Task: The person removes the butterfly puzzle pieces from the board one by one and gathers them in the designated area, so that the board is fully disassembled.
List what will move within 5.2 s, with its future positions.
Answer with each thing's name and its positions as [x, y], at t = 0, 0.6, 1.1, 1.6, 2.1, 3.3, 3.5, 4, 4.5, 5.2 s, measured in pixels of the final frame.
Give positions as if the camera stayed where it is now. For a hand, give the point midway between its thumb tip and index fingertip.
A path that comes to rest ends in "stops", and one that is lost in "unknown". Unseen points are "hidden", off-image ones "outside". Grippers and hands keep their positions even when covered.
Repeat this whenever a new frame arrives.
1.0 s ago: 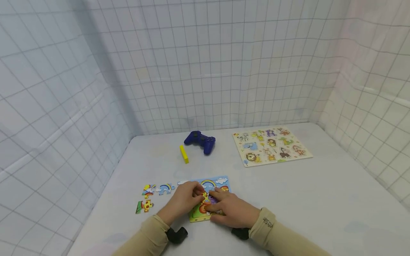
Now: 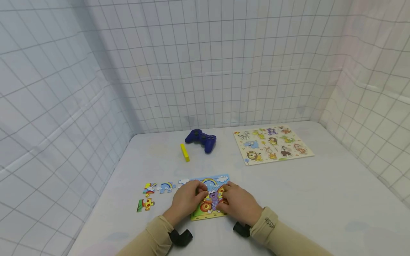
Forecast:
purple butterfly face puzzle piece: [213, 196] [212, 196] [212, 195] [212, 194] [213, 194] [172, 195] [165, 200] [164, 205] stops
left hand: [200, 191] [202, 189] [202, 189] [202, 189] [201, 188] [161, 190] [156, 194] [154, 200] [155, 199] [157, 194]

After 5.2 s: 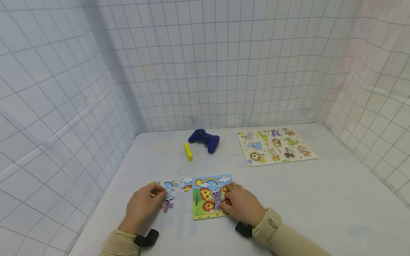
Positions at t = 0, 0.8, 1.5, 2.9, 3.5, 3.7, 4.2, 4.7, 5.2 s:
yellow spotted wing puzzle piece: [224, 191] [224, 191] [224, 191] [224, 191] [224, 191] [226, 193] [226, 192] [226, 192] [209, 190]
left hand: [161, 192] [198, 199] [213, 194] [213, 194] [213, 192] [213, 191] [214, 191] [213, 191] [197, 187]
right hand: [217, 207] [217, 207] [217, 204] [220, 191] unknown

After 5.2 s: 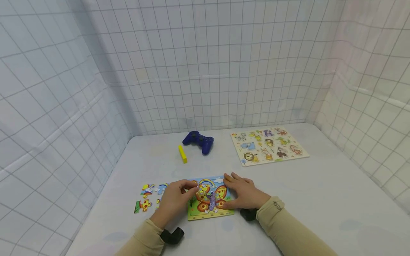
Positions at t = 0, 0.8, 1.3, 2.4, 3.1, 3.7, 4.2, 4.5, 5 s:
yellow spotted wing puzzle piece: [204, 191] [178, 191] [179, 200] stops
left hand: [191, 188] [165, 191] [167, 200] [172, 199] [190, 209] [188, 208] [187, 208] [187, 208] [187, 205]

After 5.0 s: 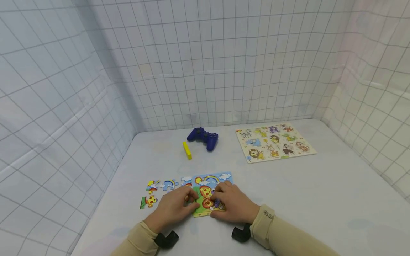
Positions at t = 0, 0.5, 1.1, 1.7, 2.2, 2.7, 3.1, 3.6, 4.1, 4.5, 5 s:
green corner puzzle piece with red arc: [201, 207] [201, 207] [200, 205] [141, 221] stops
left hand: [192, 202] [193, 199] [187, 200] [133, 216] [132, 218] [133, 216] [135, 214] [188, 200] [201, 202] stops
right hand: [203, 207] [203, 207] [203, 207] [202, 207] [202, 207] [202, 207] [202, 207] [202, 207] [206, 199] [216, 200] [215, 203]

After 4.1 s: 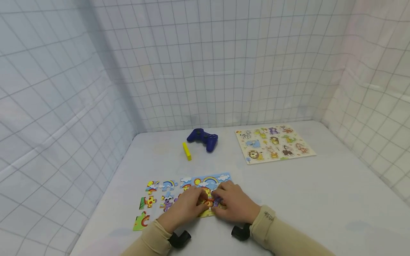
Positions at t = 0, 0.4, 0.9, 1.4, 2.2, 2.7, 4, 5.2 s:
purple butterfly body puzzle piece: [211, 205] [211, 205] [211, 205] [211, 205] [215, 204] [215, 203] [176, 200] [165, 218]
left hand: [201, 203] [201, 205] [201, 205] [201, 205] [201, 204] [202, 203] [162, 201] [153, 217]
right hand: [206, 201] [216, 202] [215, 204] [219, 197] [217, 200] stops

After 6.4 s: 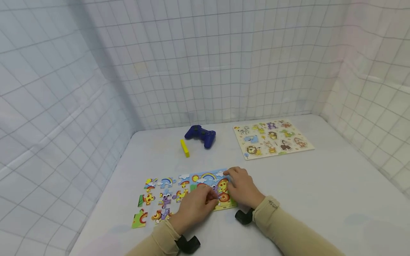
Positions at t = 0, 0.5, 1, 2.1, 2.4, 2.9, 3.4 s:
corner puzzle piece with orange circle: [224, 199] [224, 199] [224, 199] [225, 198] [225, 198] [215, 196] hidden
left hand: [211, 198] [213, 197] [213, 195] [216, 193] [217, 193] [206, 191] unknown

